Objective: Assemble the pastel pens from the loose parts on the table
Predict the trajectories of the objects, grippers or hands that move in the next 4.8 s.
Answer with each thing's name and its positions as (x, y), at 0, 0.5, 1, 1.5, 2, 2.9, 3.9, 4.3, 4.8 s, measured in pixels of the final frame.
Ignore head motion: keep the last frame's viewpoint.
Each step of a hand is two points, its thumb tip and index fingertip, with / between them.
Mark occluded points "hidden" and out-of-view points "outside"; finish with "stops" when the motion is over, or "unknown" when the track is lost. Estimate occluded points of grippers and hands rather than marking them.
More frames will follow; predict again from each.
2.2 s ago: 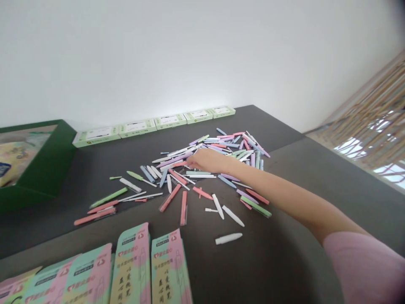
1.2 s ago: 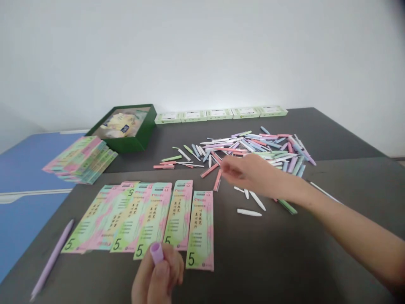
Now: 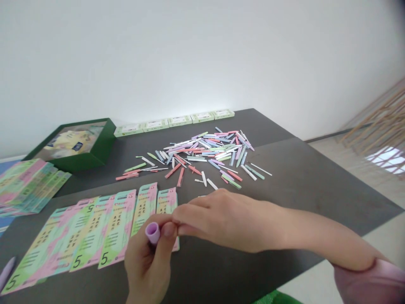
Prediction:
purple pen barrel: (153, 234) (160, 221) (165, 224) (166, 230) (157, 222) (140, 204) (151, 183) (151, 197) (171, 208)
left hand: (170, 224)/(175, 232) (175, 215)/(177, 222) (179, 213)/(169, 241) (179, 218)/(180, 235) (165, 220)/(168, 245) (120, 186)/(151, 174) (124, 164)/(158, 129) (162, 195)/(163, 159) (179, 208)/(179, 208)
right hand: (187, 230)/(177, 229) (185, 202)/(186, 206) (170, 200)/(172, 203) (172, 214)/(171, 218) (162, 223)/(149, 205) (219, 158)/(215, 162) (179, 227)/(182, 207) (191, 208)/(187, 211) (213, 206)/(209, 197)

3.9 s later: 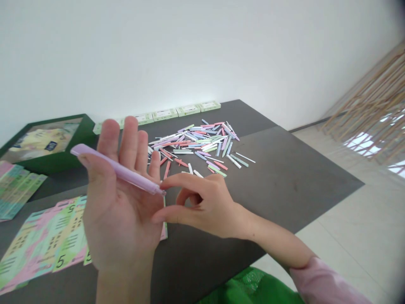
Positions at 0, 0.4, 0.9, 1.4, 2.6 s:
purple pen barrel: (118, 170) (119, 184) (152, 199) (179, 199) (173, 193)
left hand: (84, 152)/(118, 114) (127, 179)/(128, 145) (160, 197)/(162, 198) (183, 197)/(182, 200) (185, 194)/(180, 198)
right hand: (153, 211)/(157, 193) (167, 194)/(165, 198) (196, 194)/(193, 186) (231, 183)/(225, 186) (240, 175)/(232, 175)

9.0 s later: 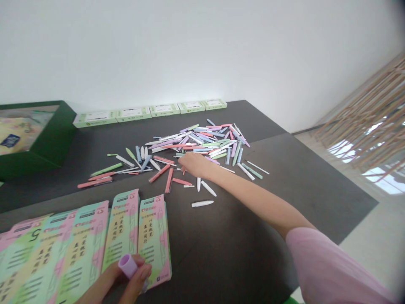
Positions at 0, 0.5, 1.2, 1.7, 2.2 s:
purple pen barrel: hidden (136, 248) (152, 233) (149, 240) (145, 243)
right hand: (181, 173)/(181, 165) (162, 152)/(167, 157) unknown

